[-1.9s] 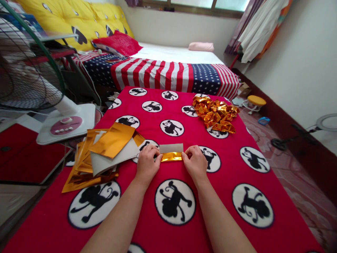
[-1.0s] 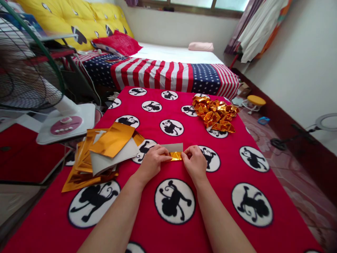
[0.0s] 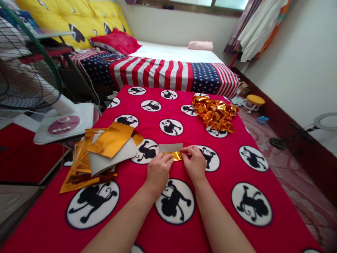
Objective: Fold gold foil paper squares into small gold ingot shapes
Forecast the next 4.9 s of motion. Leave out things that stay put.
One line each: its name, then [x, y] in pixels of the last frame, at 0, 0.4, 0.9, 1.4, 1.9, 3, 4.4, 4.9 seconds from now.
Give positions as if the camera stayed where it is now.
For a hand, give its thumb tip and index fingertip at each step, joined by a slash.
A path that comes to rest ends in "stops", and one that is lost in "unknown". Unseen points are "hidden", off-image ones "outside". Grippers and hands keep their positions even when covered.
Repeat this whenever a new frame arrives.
left hand: [171, 162]/[176, 159] [171, 167]/[176, 160] [171, 169]/[176, 159] [172, 160]/[174, 161] [170, 161]/[173, 161] [167, 153]/[156, 140] [162, 151]/[163, 150] [162, 153]/[161, 156]
right hand: [184, 153]/[182, 152] [184, 151]/[184, 145] [185, 153]/[184, 151] [183, 154]/[184, 153] [183, 153]/[186, 149] [183, 150]/[186, 154] [184, 150]/[185, 155] [183, 151]/[183, 156]

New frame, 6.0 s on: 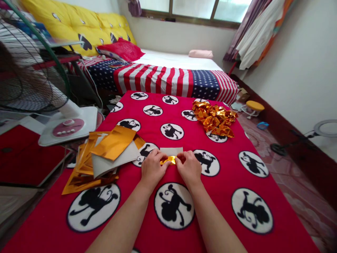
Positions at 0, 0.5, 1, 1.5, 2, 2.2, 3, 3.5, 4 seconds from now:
left hand: [169, 160]/[167, 159] [168, 160]/[170, 157] [166, 160]/[170, 157] [167, 166]/[170, 157] [163, 158]/[167, 157] [162, 155]/[165, 156] [160, 152]/[160, 154] [159, 150]/[158, 153] [164, 157]/[165, 156]
right hand: [178, 158]/[178, 157] [180, 157]/[178, 157] [177, 162]/[178, 158] [184, 165]/[179, 157] [184, 162]/[182, 155] [183, 158]/[182, 156] stops

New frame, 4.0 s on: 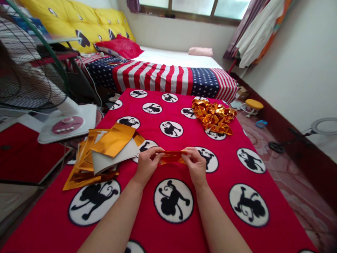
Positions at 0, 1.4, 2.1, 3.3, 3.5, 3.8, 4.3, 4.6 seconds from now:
gold foil paper with gray backing: [172, 156] [163, 150] [168, 154] [173, 153] stops
left hand: [163, 153]/[164, 152] [156, 150]/[150, 140] [157, 148]/[153, 143] [171, 155]/[171, 150] [171, 157]/[171, 149] [168, 151]/[169, 146] [162, 136]/[163, 137] [168, 151]/[170, 150]
right hand: [183, 155]/[183, 153] [175, 163]/[182, 148] [179, 161]/[180, 168] [186, 154]/[185, 159] [177, 161]/[172, 161] [175, 165]/[172, 167] stops

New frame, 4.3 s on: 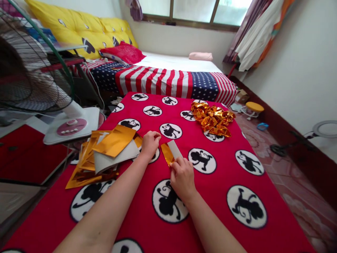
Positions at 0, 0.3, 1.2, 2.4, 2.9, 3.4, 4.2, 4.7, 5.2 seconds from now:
left hand: [161, 138]/[162, 138] [166, 152]/[169, 151] [169, 170]/[169, 153] [170, 161]/[173, 162] [169, 160]/[170, 162] [169, 159]/[168, 160] stops
right hand: [173, 167]/[172, 170] [173, 167]/[171, 170] [182, 167]/[175, 161] [178, 164]/[175, 164] [179, 165]/[177, 166] [178, 164]/[177, 166] stops

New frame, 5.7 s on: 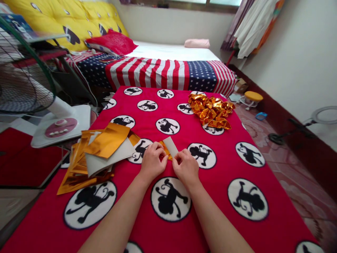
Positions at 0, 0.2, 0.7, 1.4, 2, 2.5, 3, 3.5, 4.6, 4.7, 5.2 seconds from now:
left hand: [166, 155]/[165, 158] [166, 155]/[165, 158] [166, 156]/[166, 155] [169, 156]/[168, 156] [163, 155]/[168, 156] [164, 155]/[168, 156] [166, 155]/[170, 157] stops
right hand: [175, 158]/[176, 162] [176, 159]/[176, 162] [175, 159]/[176, 162] [178, 160]/[178, 159] [174, 160]/[171, 158] [176, 159]/[170, 158] [179, 155]/[179, 148] [183, 158]/[177, 155] [178, 157]/[176, 158] [178, 156]/[176, 157] [176, 155]/[174, 155]

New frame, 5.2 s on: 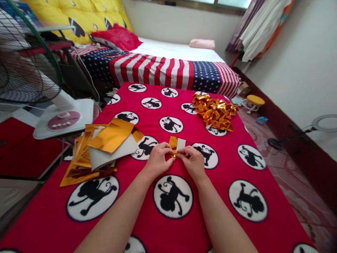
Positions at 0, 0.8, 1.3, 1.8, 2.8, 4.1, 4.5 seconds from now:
left hand: [173, 157]/[175, 156] [175, 158]/[175, 156] [175, 158]/[178, 155] [176, 157]/[177, 155] [172, 157]/[176, 155] [173, 156]/[172, 152] [171, 156]/[170, 147]
right hand: [179, 154]/[177, 154] [179, 154]/[179, 151] [179, 151]/[180, 151] [185, 154]/[183, 152] [177, 158]/[179, 157] [174, 153]/[178, 153] [169, 148]/[177, 148]

